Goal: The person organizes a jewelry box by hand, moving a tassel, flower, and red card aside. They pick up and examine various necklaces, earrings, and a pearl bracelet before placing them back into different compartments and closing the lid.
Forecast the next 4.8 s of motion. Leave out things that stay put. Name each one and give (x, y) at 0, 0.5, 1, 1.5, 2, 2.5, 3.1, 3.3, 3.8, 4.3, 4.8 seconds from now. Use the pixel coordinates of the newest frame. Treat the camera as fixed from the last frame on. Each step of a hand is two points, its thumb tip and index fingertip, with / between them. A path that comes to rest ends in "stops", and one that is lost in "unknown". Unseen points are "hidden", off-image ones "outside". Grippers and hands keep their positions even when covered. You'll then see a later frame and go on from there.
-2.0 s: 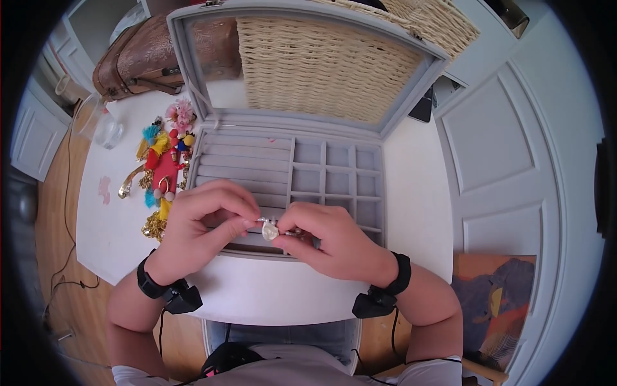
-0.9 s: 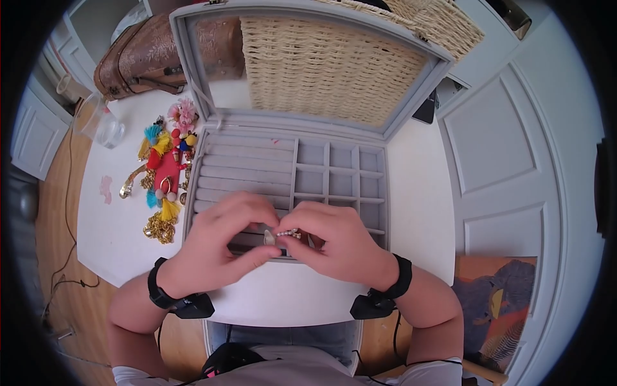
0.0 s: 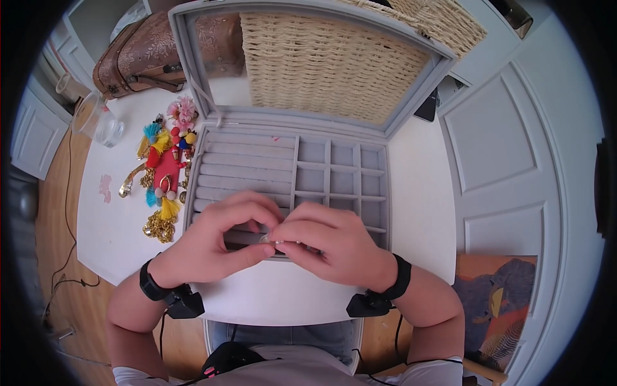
left hand: (272, 250)/(274, 231) (260, 253)/(264, 245) (261, 255)/(264, 247) (261, 258)/(263, 249) (258, 255)/(262, 248) (255, 254)/(258, 246) (265, 242)/(268, 232) stops
right hand: (283, 246)/(277, 237) (278, 253)/(272, 245) (283, 254)/(274, 246) (281, 255)/(281, 249) (284, 254)/(282, 249) (287, 250)/(284, 246) (284, 241)/(278, 230) (284, 240)/(277, 227) (289, 238)/(281, 226) stops

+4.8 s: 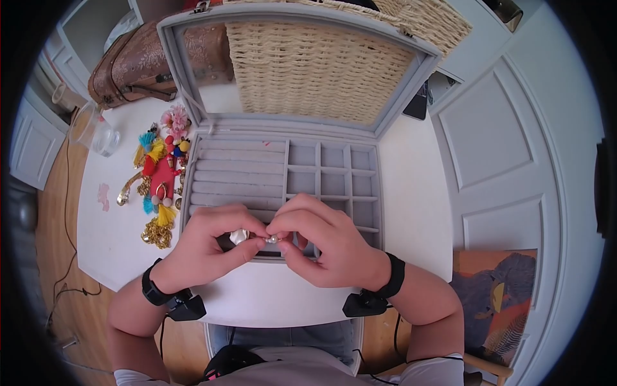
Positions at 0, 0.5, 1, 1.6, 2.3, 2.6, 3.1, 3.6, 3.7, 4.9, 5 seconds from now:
right hand: (283, 242)/(274, 231) (282, 242)/(273, 234) (278, 247)/(265, 232) (277, 251)/(264, 234) (274, 256)/(266, 236) (275, 257)/(266, 238) (283, 253)/(270, 238) (280, 250)/(274, 240) stops

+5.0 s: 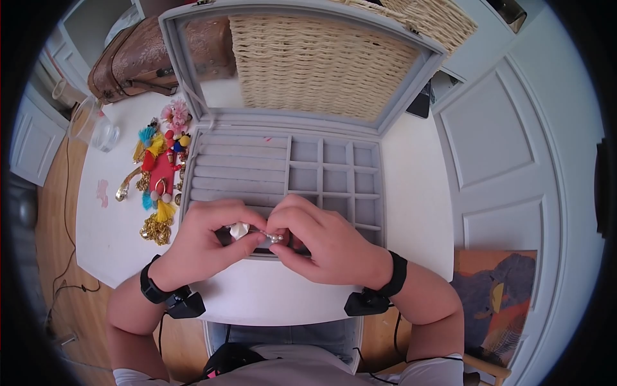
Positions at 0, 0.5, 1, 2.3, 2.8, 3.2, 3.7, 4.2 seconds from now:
left hand: (259, 238)/(265, 228) (258, 238)/(263, 229) (258, 237)/(263, 230) (256, 238)/(260, 230) (259, 238)/(261, 231) (258, 239)/(259, 231) (262, 247)/(260, 235) (268, 249)/(260, 231)

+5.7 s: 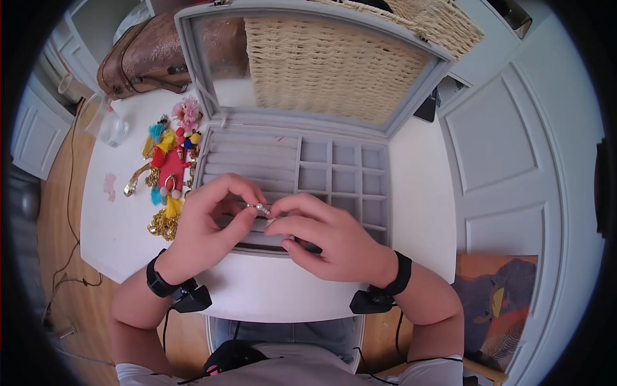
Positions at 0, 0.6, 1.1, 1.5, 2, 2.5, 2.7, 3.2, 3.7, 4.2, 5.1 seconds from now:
pearl bracelet with white flower charm: (264, 212) (271, 220) (270, 226) stops
left hand: (253, 212)/(255, 201) (252, 213)/(257, 205) (254, 218)/(260, 209) (260, 223)/(264, 214) (258, 217)/(268, 206) (253, 215)/(267, 205) (255, 217)/(267, 205) (256, 217)/(257, 210) (256, 217)/(265, 211) (258, 219)/(266, 211) (258, 223)/(269, 218)
right hand: (289, 244)/(274, 233) (287, 237)/(280, 219) (287, 239)/(268, 223) (288, 242)/(279, 219) (289, 241)/(288, 228) (294, 233)/(285, 228) (294, 233)/(291, 228) (293, 237)/(293, 231) (290, 241)/(297, 235) (288, 235)/(279, 226) (291, 237)/(286, 229)

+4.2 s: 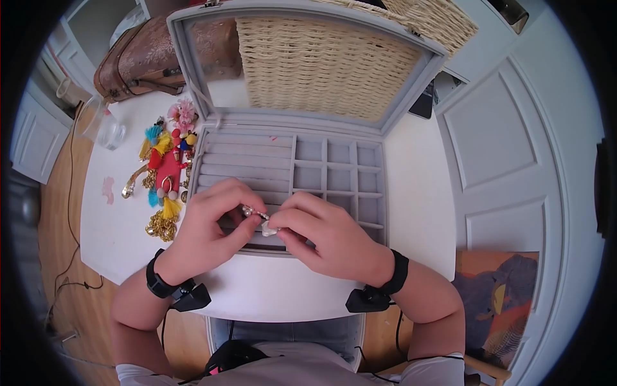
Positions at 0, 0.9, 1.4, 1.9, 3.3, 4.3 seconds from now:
pearl bracelet with white flower charm: (265, 223) (267, 225) (271, 228) (270, 232) (273, 234) (258, 232)
left hand: (253, 218)/(260, 210) (254, 222)/(264, 217) (260, 227)/(264, 222) (258, 234)/(264, 223) (262, 234)/(266, 229) (261, 241)/(264, 235)
right hand: (284, 234)/(274, 225) (286, 236)/(281, 227) (290, 236)/(284, 230) (286, 237)/(289, 231) (284, 236)/(284, 228) (282, 241)/(279, 234)

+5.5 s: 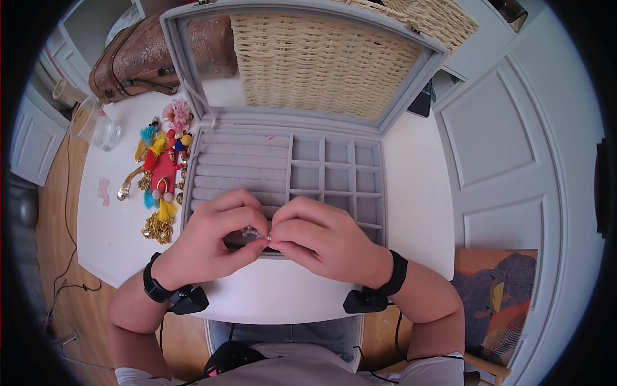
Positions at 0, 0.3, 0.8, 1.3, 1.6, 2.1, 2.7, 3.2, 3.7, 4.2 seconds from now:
right hand: (276, 245)/(278, 239) (277, 244)/(280, 237) (279, 243)/(283, 237) (281, 242)/(285, 237) (282, 240)/(280, 233) (281, 237)/(278, 231) (286, 240)/(285, 232) (292, 241)/(296, 235) stops

